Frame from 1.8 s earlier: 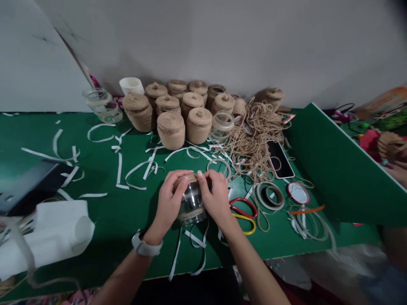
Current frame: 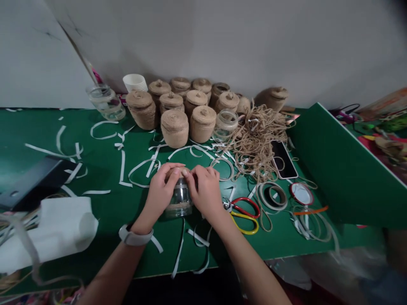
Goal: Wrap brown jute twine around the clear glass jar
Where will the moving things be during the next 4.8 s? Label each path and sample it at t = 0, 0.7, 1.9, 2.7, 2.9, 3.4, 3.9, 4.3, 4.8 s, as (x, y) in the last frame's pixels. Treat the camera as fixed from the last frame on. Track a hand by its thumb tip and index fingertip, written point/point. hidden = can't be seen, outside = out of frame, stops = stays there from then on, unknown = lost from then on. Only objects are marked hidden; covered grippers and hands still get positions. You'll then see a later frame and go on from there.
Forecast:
clear glass jar partly wrapped in twine: (178, 194) (178, 194) (182, 191) (183, 193) (182, 193) (182, 192) (181, 193) (180, 193) (187, 194)
right hand: (185, 172)/(189, 181) (187, 175)/(190, 182) (188, 170)/(194, 176) (188, 171)/(191, 179) (191, 171)/(192, 179) (194, 176)/(196, 185) (190, 172)/(193, 181) (193, 171)/(193, 180) (195, 171)/(198, 180)

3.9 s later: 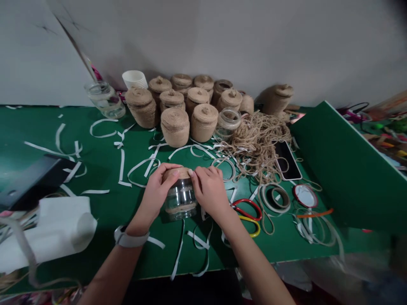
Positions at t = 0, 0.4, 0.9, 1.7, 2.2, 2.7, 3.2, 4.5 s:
left hand: (180, 170)/(182, 168) (180, 165)/(184, 167) (183, 168)/(186, 168) (179, 169)/(182, 168) (178, 169)/(180, 166) (178, 168)/(182, 164) (169, 163)/(181, 170) (182, 165)/(187, 161)
right hand: (190, 172)/(193, 181) (193, 171)/(193, 181) (195, 171)/(198, 180) (189, 174)/(191, 184) (187, 173)/(190, 182) (192, 175)/(196, 184) (199, 180)/(201, 194) (194, 173)/(195, 182)

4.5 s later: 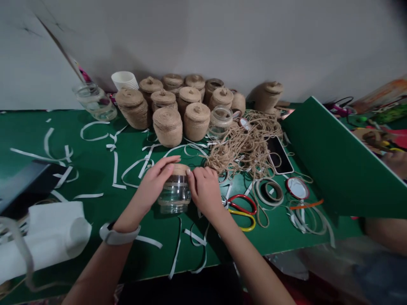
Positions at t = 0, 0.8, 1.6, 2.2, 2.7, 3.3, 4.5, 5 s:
clear glass jar partly wrapped in twine: (175, 190) (174, 189) (172, 189) (171, 190) (166, 191) stops
tangled bundle of brown jute twine: (245, 146) (244, 146) (239, 147) (234, 151) (232, 152) (233, 152) (236, 150) (243, 154)
left hand: (176, 165)/(182, 161) (175, 164)/(180, 164) (181, 168)/(186, 164) (191, 170)/(189, 182) (183, 171)/(182, 186) (182, 171)/(183, 186) (175, 171)/(178, 183) (168, 172)/(173, 184)
right hand: (189, 173)/(190, 181) (188, 170)/(190, 178) (220, 167)/(222, 168) (232, 157)/(234, 161) (242, 132)/(249, 130) (220, 164)/(220, 169) (191, 171)/(198, 174) (266, 147)/(261, 161)

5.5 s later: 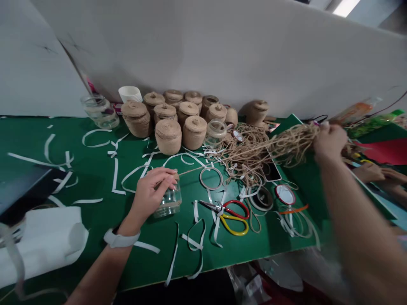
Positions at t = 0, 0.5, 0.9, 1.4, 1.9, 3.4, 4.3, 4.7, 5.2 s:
clear glass jar partly wrapped in twine: (166, 196) (167, 194) (169, 194) (169, 193) (179, 197) (178, 202) (170, 203) (166, 205) (175, 203)
tangled bundle of brown jute twine: (258, 135) (283, 104) (246, 149) stops
left hand: (172, 178)/(176, 189) (173, 177)/(176, 189) (176, 178)/(179, 188) (183, 183)/(171, 155) (183, 184)/(174, 167) (168, 183)/(173, 179) (162, 182)/(165, 179) (165, 181)/(167, 176) (176, 181)/(181, 174)

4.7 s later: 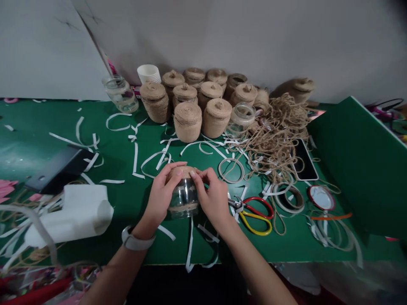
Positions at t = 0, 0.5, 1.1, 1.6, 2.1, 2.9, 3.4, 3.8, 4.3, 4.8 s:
clear glass jar partly wrapped in twine: (183, 192) (192, 191) (186, 193) (188, 191) (187, 188) (192, 185) (194, 187) (190, 189) stops
left hand: (182, 168)/(185, 163) (194, 169)/(199, 162) (187, 171)/(192, 164) (183, 168)/(189, 164) (181, 166)/(185, 163) (192, 163)/(198, 157) (191, 162)/(194, 164) (194, 163)/(197, 163) (196, 166)/(199, 164) (186, 163)/(193, 165)
right hand: (195, 173)/(198, 182) (202, 172)/(206, 184) (199, 174)/(202, 185) (201, 174)/(202, 183) (197, 170)/(196, 177) (209, 171)/(207, 177) (208, 169)/(206, 173) (201, 170)/(197, 172) (199, 169)/(198, 173) (203, 171)/(197, 172)

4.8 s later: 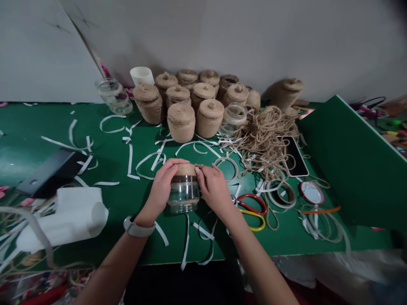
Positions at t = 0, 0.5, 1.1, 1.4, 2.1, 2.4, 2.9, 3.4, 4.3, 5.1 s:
tangled bundle of brown jute twine: (268, 141) (268, 141) (268, 141) (268, 141) (268, 141) (268, 141) (268, 141) (268, 141) (254, 141) (252, 143)
left hand: (179, 164)/(187, 165) (184, 167)/(186, 165) (186, 168)/(192, 164) (184, 166)/(188, 163) (183, 164)/(186, 162) (189, 171)/(193, 162) (184, 169)/(186, 163) (187, 165)/(188, 164) (182, 163)/(189, 159) (189, 164)/(192, 157)

